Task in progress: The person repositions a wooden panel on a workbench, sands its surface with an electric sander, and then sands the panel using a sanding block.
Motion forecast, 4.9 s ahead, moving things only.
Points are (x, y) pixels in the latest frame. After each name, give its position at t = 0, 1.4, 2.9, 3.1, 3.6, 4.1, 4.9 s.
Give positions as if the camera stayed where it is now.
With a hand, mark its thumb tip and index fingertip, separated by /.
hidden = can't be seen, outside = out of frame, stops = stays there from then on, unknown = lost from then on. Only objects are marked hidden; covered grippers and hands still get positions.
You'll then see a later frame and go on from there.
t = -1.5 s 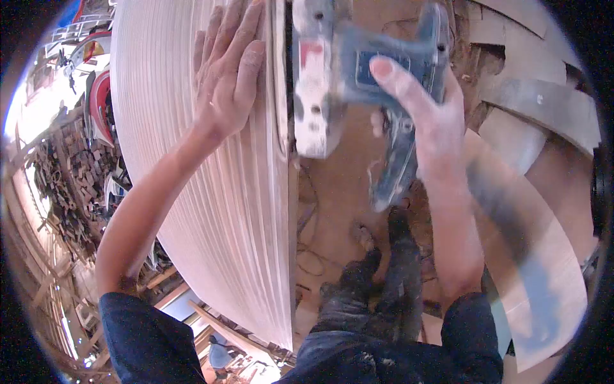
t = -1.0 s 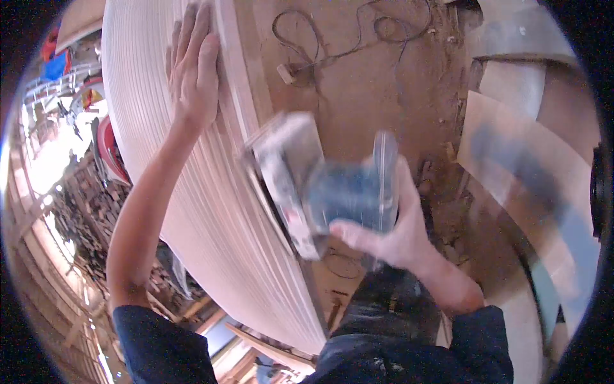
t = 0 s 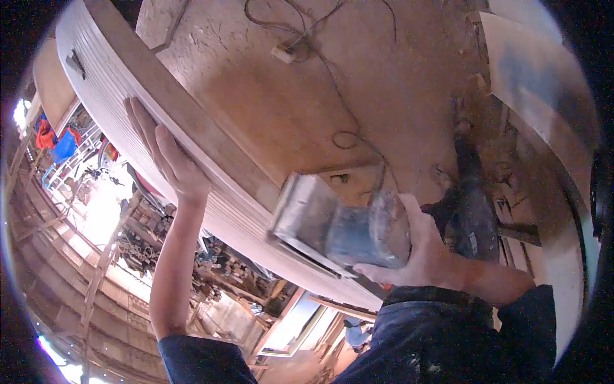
blue electric sander: (341, 230) (350, 281) (337, 260) (314, 237) (314, 243) (315, 241) (249, 207)
left hand: (162, 131)/(140, 103) (249, 240)/(227, 222) (179, 177)/(155, 154) (181, 178)/(156, 154) (179, 179)/(154, 154) (180, 180)/(156, 156) (187, 183)/(162, 157)
right hand: (365, 272)/(382, 202) (358, 294)/(366, 272) (349, 277)/(361, 230) (326, 262)/(342, 203) (330, 268)/(343, 212) (328, 267)/(338, 215) (267, 227)/(275, 163)

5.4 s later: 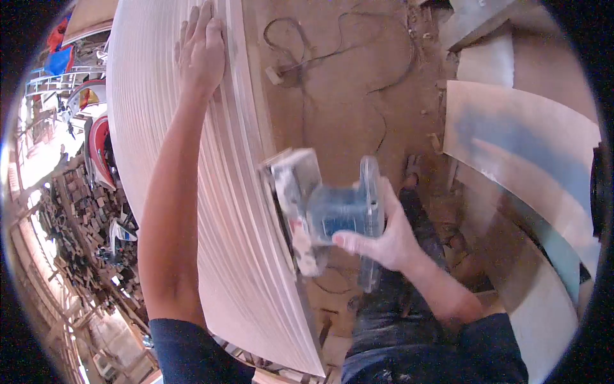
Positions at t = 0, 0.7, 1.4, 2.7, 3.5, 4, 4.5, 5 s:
blue electric sander: (324, 213) (334, 309) (325, 277) (341, 278) (331, 348) (333, 350) (335, 353) (354, 382)
left hand: (212, 25)/(205, 3) (278, 302)/(266, 282) (277, 304)/(266, 281) (275, 303)/(265, 286) (276, 312)/(265, 299) unknown
right hand: (338, 239)/(360, 187) (338, 324)/(354, 291) (333, 288)/(345, 259) (321, 274)/(325, 247) (332, 357)/(343, 338) unknown

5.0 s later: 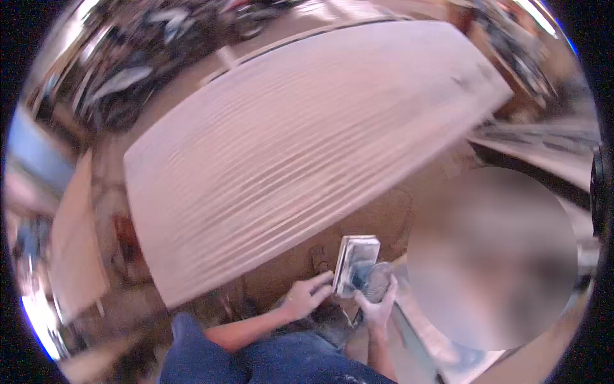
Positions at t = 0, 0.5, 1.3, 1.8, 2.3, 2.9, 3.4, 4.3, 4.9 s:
blue electric sander: (362, 272) (305, 279) (311, 304) (284, 315) (281, 308) (268, 310) (266, 298) (247, 311) (233, 318)
left hand: (332, 285)/(331, 271) (303, 293)/(295, 294) (308, 320)/(303, 326) (284, 326)/(279, 329) (270, 323)/(273, 307) (266, 326)/(268, 313) (272, 303)/(271, 307) (253, 316)/(253, 316) (243, 318)/(238, 325)
right hand: (357, 292)/(387, 271) (329, 310)/(309, 284) (362, 206)/(340, 191) (295, 210)/(290, 208) (204, 228)/(191, 218) (203, 222)/(189, 213) (199, 223)/(188, 208) (200, 229)/(187, 211) (199, 232)/(187, 212)

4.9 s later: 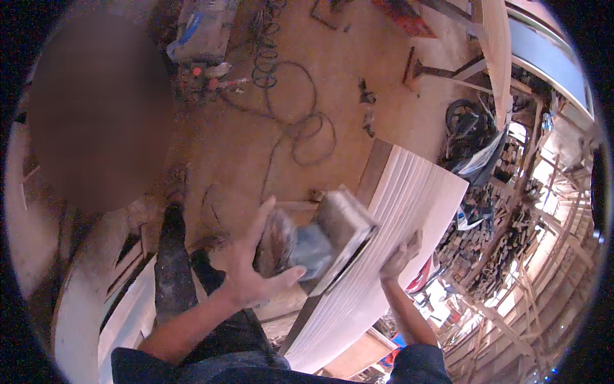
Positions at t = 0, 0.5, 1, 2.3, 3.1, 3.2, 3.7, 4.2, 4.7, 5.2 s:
blue electric sander: (315, 245) (351, 181) (329, 246) (293, 321) (319, 241) (307, 260) (277, 324) (272, 360) (283, 353) (316, 285)
left hand: (303, 269)/(272, 196) (342, 200)/(306, 103) (319, 267)/(281, 190) (286, 324)/(265, 294) (317, 247)/(300, 200) (300, 267)/(284, 225) (271, 331)/(255, 306) (266, 363)/(251, 345) (276, 357)/(258, 336) (310, 288)/(290, 243)
right hand: (405, 243)/(420, 231) (405, 243)/(419, 232) (406, 243)/(420, 231) (332, 313)/(354, 300) (327, 317)/(351, 299) (329, 319)/(350, 301) (331, 316)/(351, 306) (335, 312)/(357, 300) (333, 314)/(356, 302) (328, 316)/(353, 300)

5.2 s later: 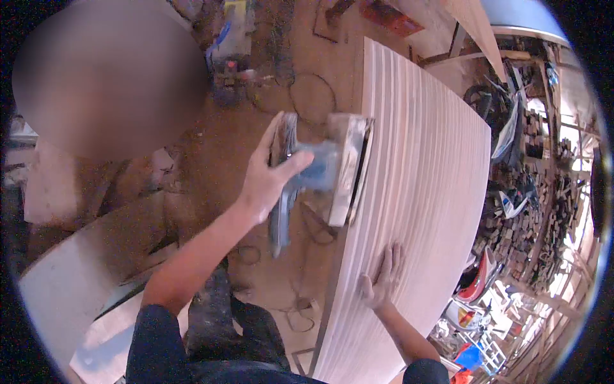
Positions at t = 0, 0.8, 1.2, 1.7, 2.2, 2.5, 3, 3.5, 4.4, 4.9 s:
blue electric sander: (321, 168) (312, 207) (298, 318) (292, 366) (310, 340) (303, 356) (295, 373) (298, 374) (295, 370) (298, 362)
left hand: (309, 155)/(286, 119) (301, 194)/(295, 177) (290, 320)/(270, 287) (288, 369)/(273, 344) (305, 350)/(286, 308) (299, 360)/(277, 327) (290, 377)/(274, 351) (292, 378)/(274, 353) (290, 375)/(274, 349) (294, 366)/(276, 338)
right hand: (363, 274)/(391, 246) (366, 269)/(393, 244) (372, 262)/(396, 239) (372, 263)/(395, 237) (373, 255)/(395, 229) (379, 253)/(391, 231) (373, 262)/(398, 233) (374, 260)/(397, 230) (372, 262)/(397, 234) (380, 283)/(393, 264)

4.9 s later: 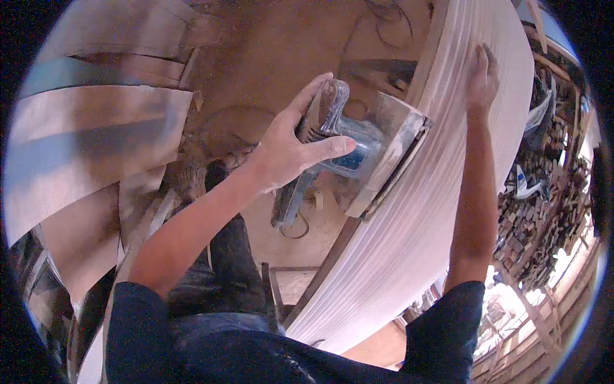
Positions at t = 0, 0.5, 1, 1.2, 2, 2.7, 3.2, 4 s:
blue electric sander: (355, 152) (299, 258) (340, 187) (360, 177) (269, 323) (276, 312) (281, 314) (207, 283)
left hand: (351, 151)/(324, 84) (287, 266)/(273, 214) (337, 183)/(326, 133) (325, 144)/(373, 123) (267, 326)/(253, 291) (273, 318)/(262, 280) (279, 316)/(262, 274) (198, 287)/(184, 264)
right hand: (477, 57)/(484, 49) (393, 257)/(419, 239) (396, 257)/(422, 240) (395, 256)/(422, 240) (396, 254)/(419, 240) (398, 253)/(421, 239) (400, 249)/(422, 236) (309, 301)/(341, 294)

